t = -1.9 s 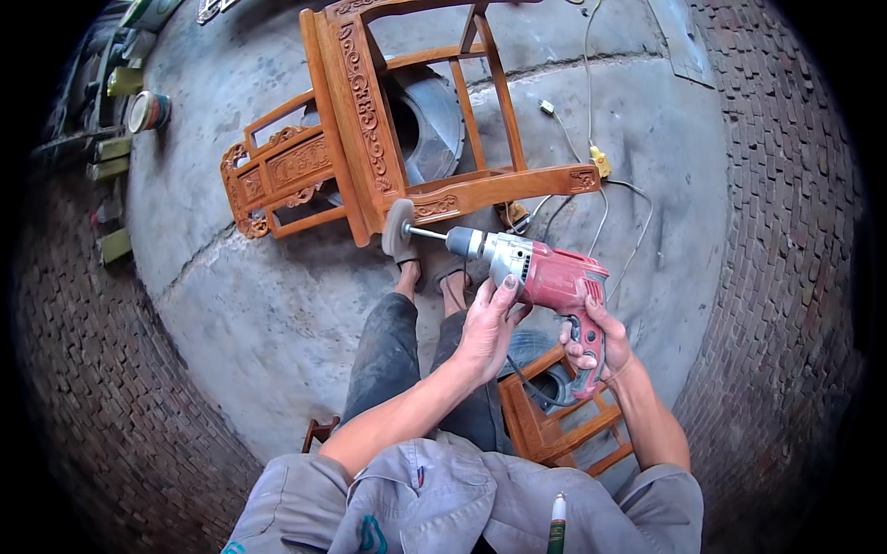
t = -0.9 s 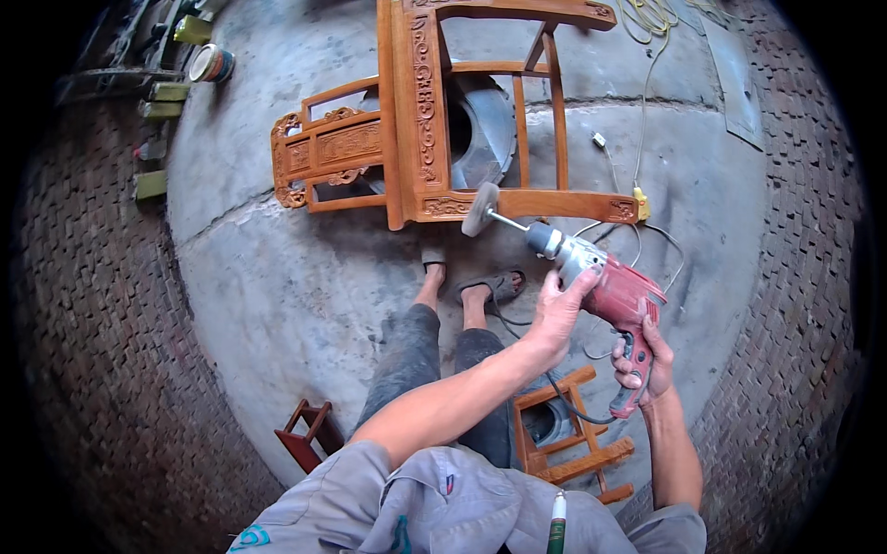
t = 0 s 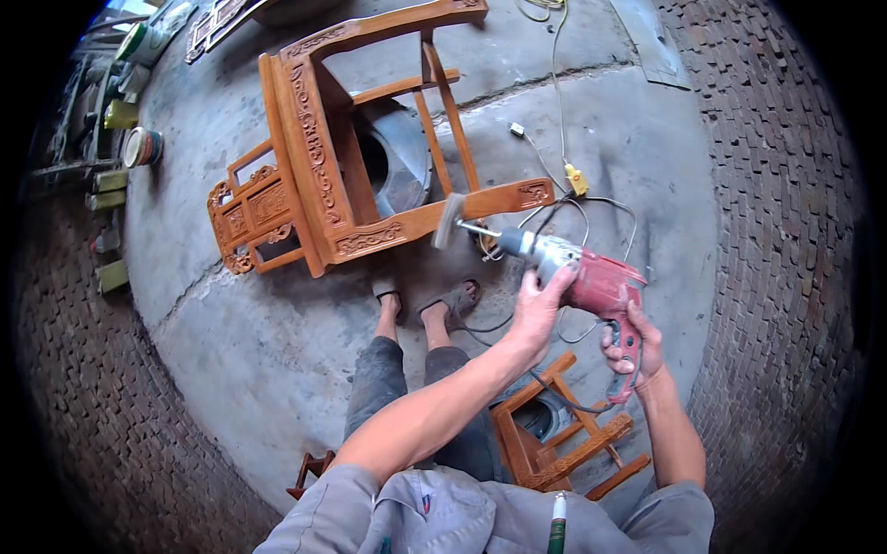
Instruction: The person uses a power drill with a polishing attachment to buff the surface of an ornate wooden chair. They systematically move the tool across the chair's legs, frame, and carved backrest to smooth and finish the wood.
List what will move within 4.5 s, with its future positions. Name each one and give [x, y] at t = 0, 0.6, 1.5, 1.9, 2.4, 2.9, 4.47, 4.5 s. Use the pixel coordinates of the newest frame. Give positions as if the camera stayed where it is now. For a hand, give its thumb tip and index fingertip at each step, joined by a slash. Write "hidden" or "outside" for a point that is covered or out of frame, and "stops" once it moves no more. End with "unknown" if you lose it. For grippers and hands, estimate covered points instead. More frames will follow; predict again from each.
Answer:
red power drill with polishing wheel: [582, 274] [635, 266] [518, 301] [474, 289] [371, 330] [306, 343] [229, 240] [226, 227]
left hand: [567, 267]/[561, 263] [632, 253]/[615, 251] [536, 263]/[540, 281] [493, 253]/[500, 276] [387, 300]/[406, 314] [313, 317]/[338, 325] [243, 201]/[266, 229] [240, 189]/[263, 218]
right hand: [635, 301]/[606, 312] [675, 298]/[650, 303] [478, 367]/[546, 334] [424, 348]/[490, 322] [338, 388]/[380, 367] [287, 402]/[312, 374] [196, 300]/[215, 260] [195, 290]/[211, 248]

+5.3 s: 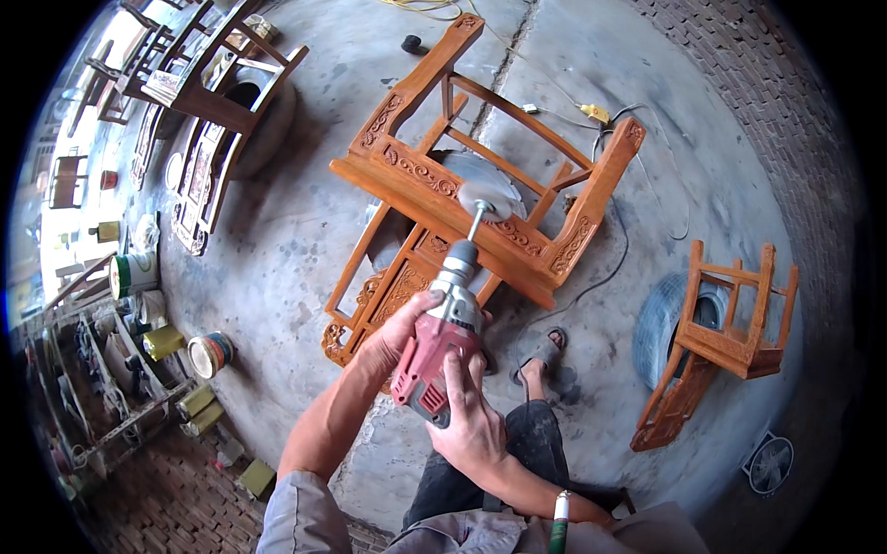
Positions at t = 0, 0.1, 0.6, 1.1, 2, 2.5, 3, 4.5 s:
red power drill with polishing wheel: [443, 332] [420, 310] [368, 239] [396, 167] [479, 402] [377, 347] [356, 324] [368, 293]
left hand: [436, 287]/[467, 297] [408, 267]/[445, 279] [335, 199]/[395, 210] [372, 135]/[423, 154] [457, 397]/[466, 387] [361, 344]/[369, 335] [340, 319]/[348, 307] [350, 294]/[362, 280]
right hand: [433, 411]/[454, 351] [422, 397]/[433, 333] [402, 322]/[378, 250] [426, 260]/[418, 173] [507, 402]/[499, 404] [395, 341]/[395, 350] [375, 317]/[374, 325] [389, 282]/[391, 290]

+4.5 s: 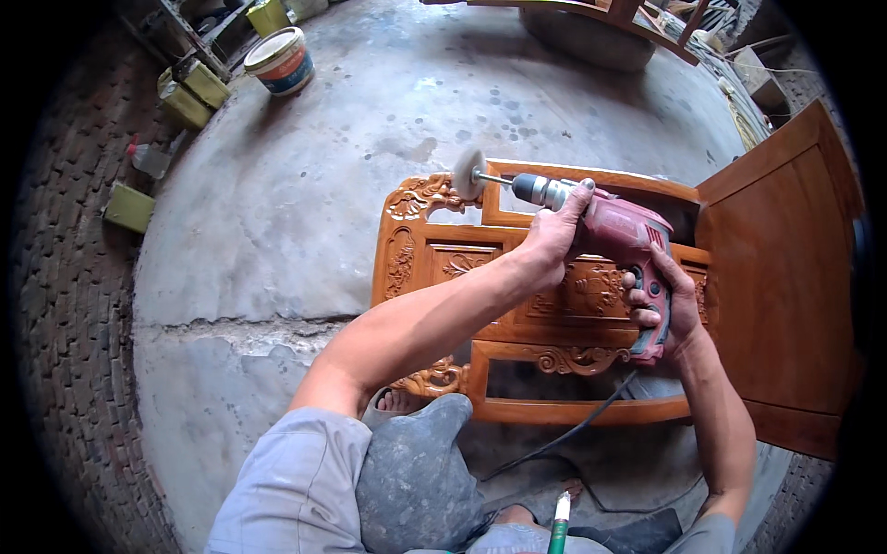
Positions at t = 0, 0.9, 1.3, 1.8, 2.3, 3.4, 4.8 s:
red power drill with polishing wheel: [599, 217] [581, 226] [565, 236] [537, 228] [552, 229] [515, 241] [539, 277]
left hand: [588, 181]/[596, 201] [564, 192]/[577, 208] [550, 205]/[564, 216] [521, 193]/[533, 207] [532, 199]/[549, 215] [491, 211]/[514, 223] [514, 258]/[531, 260]
right hand: [658, 244]/[633, 256] [643, 252]/[614, 264] [631, 263]/[602, 274] [600, 254]/[570, 265] [615, 260]/[584, 275] [582, 265]/[551, 287] [611, 295]/[580, 315]

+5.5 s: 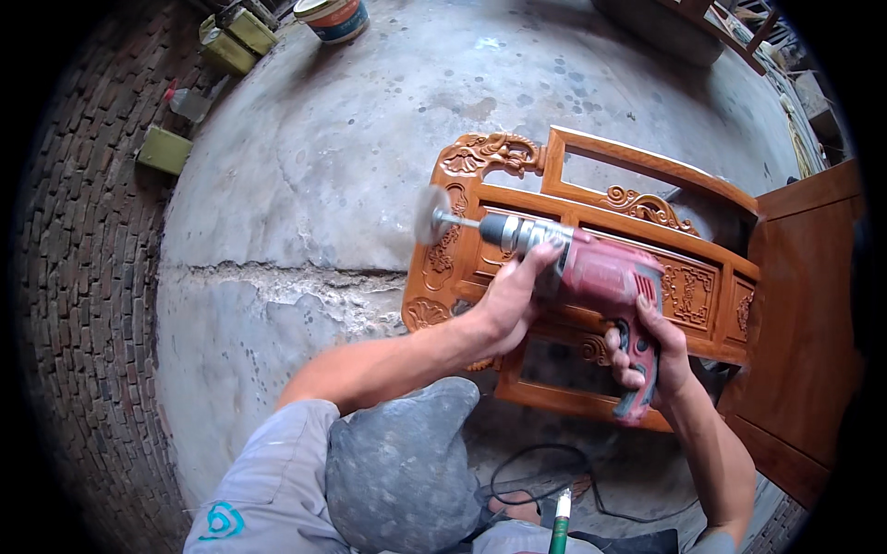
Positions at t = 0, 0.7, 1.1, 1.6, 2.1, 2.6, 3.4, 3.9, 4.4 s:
red power drill with polishing wheel: [579, 265] [576, 267] [573, 309] [584, 317] [561, 336] [573, 330] [557, 353] [566, 369] [576, 359]
left hand: [555, 243]/[581, 243] [546, 246]/[574, 246] [541, 296]/[567, 293] [550, 288]/[575, 290] [528, 305]/[545, 312] [540, 307]/[555, 311] [523, 336]/[537, 334] [528, 358]/[550, 353] [543, 345]/[567, 343]
right hand: [647, 293]/[614, 311] [640, 302]/[607, 314] [642, 330]/[606, 350] [652, 340]/[617, 360] [627, 362]/[589, 385] [634, 363]/[599, 382] [619, 375]/[586, 397] [631, 387]/[600, 404] [646, 378]/[615, 396]

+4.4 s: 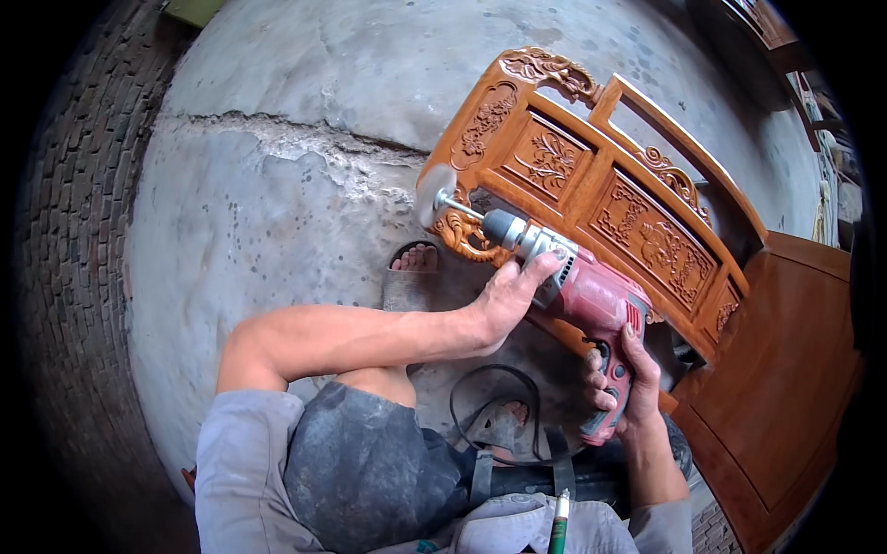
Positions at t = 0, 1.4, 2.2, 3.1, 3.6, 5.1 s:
red power drill with polishing wheel: [577, 283] [604, 313] [621, 346] [610, 323] [631, 237] [652, 256]
left hand: [554, 255]/[571, 266] [581, 289]/[591, 294] [607, 331]/[601, 331] [602, 297]/[594, 300] [615, 207]/[614, 220] [638, 225]/[647, 241]
right hand: [635, 327]/[600, 334] [658, 353]/[623, 360] [664, 392]/[633, 392] [650, 372]/[616, 370] [675, 286]/[642, 287] [698, 305]/[668, 310]

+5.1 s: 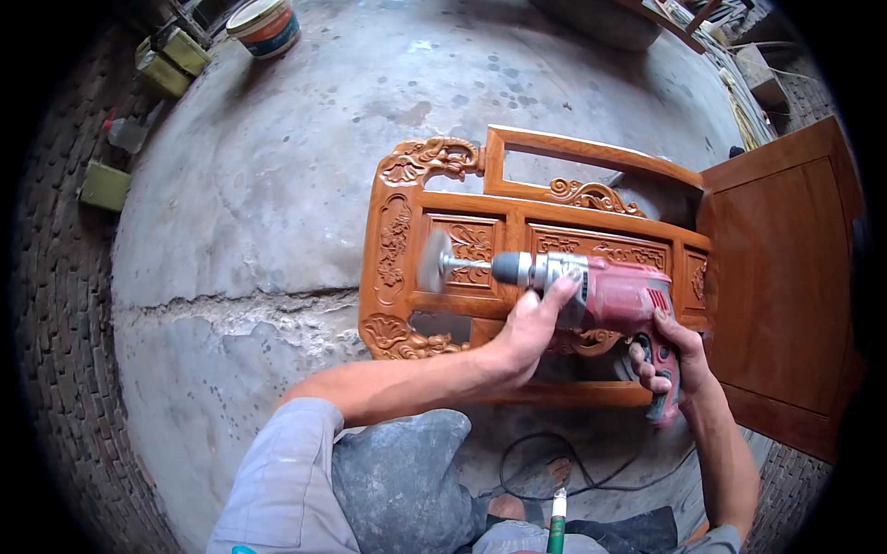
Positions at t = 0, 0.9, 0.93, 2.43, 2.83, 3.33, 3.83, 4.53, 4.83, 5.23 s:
red power drill with polishing wheel: [599, 288] [613, 271] [614, 268] [659, 295] [666, 297] [652, 306] [671, 304] [682, 293] [693, 306] [693, 315]
left hand: [571, 272]/[589, 274] [586, 259]/[604, 262] [585, 256]/[602, 262] [641, 281]/[643, 287] [651, 275]/[653, 288] [630, 285]/[631, 305] [649, 280]/[652, 286] [665, 268]/[664, 271] [672, 284]/[668, 284] [673, 295]/[673, 291]
right hand: [664, 305]/[638, 325] [676, 293]/[648, 316] [677, 292]/[648, 315] [715, 318]/[688, 332] [718, 317]/[694, 334] [708, 322]/[685, 335] [727, 319]/[705, 331] [732, 314]/[709, 328] [741, 328]/[719, 341] [743, 332]/[721, 345]

